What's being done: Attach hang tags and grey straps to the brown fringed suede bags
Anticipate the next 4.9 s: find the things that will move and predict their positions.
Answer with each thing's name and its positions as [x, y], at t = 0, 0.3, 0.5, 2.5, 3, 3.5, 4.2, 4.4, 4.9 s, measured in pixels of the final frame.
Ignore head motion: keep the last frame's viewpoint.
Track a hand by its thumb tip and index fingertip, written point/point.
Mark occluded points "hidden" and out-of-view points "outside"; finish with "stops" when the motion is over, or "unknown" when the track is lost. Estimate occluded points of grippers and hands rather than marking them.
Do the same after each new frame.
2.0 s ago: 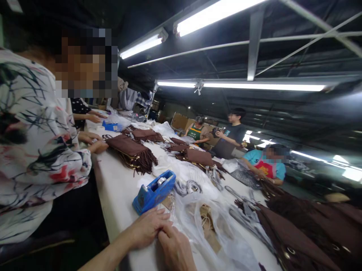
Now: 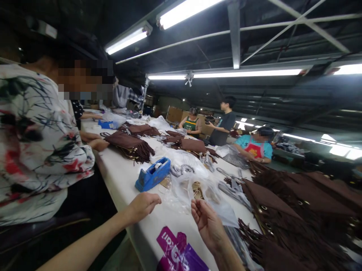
brown fringed suede bag: [288, 257] [288, 257] [288, 257] [288, 257] [288, 257] outside outside outside outside
left hand: [158, 201]/[159, 209] [144, 199]/[141, 208] [142, 199]/[138, 208] outside outside outside outside outside outside
right hand: [200, 201]/[198, 201] [176, 186]/[177, 188] [175, 184]/[176, 187] unknown

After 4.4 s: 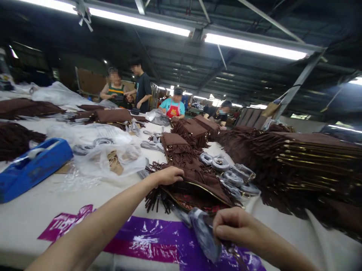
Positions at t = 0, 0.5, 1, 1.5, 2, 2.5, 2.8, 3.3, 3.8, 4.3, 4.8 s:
brown fringed suede bag: [198, 190] [194, 182] [195, 182] [196, 182] [195, 185] [197, 185] [198, 185] [196, 186] [195, 185] [198, 188] [200, 187]
coiled grey strap with gold clasps: [205, 235] [185, 222] [182, 219] [184, 220] [182, 222] [181, 223] [182, 224] [182, 224] [182, 227] [184, 226] [171, 223]
left hand: [182, 180]/[182, 182] [177, 175]/[177, 177] [172, 172]/[177, 168] [172, 185]/[174, 185] [169, 185]/[170, 184] [166, 185]/[174, 183] [169, 184]/[175, 186] [169, 185]/[172, 188] [170, 179]/[171, 182] [173, 208]/[175, 212] [165, 202]/[165, 210]
right hand: [215, 230]/[219, 240] [178, 194]/[181, 199] [175, 182]/[174, 189] [178, 179]/[177, 185] [177, 187]/[178, 195] [174, 187]/[175, 195] [175, 187]/[174, 194] [174, 186]/[173, 193] [175, 183]/[172, 183] [174, 185]/[174, 187] [173, 187]/[172, 188]

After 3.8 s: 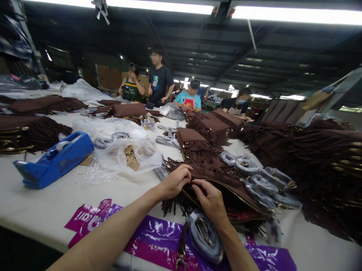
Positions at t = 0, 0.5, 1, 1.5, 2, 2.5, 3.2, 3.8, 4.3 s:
brown fringed suede bag: [222, 192] [225, 195] [227, 194] [230, 195] [231, 196] [232, 196] [230, 194] [227, 191] [227, 193]
coiled grey strap with gold clasps: [204, 236] [207, 236] [193, 232] [159, 195] [158, 194] [158, 195] [160, 195] stops
left hand: [189, 179]/[190, 183] [195, 216]/[197, 221] [188, 211]/[187, 220] [182, 182]/[183, 186] [184, 186]/[184, 190] [186, 187]/[187, 191] [186, 176]/[187, 182] [187, 173]/[188, 180] [190, 179]/[188, 180]
right hand: [195, 185]/[191, 184] [194, 187]/[193, 189] [193, 189]/[192, 190] [192, 190]/[192, 195] [192, 191]/[193, 197] [192, 189]/[193, 192] [194, 187]/[198, 190] [201, 190]/[197, 182] [204, 185]/[201, 181]

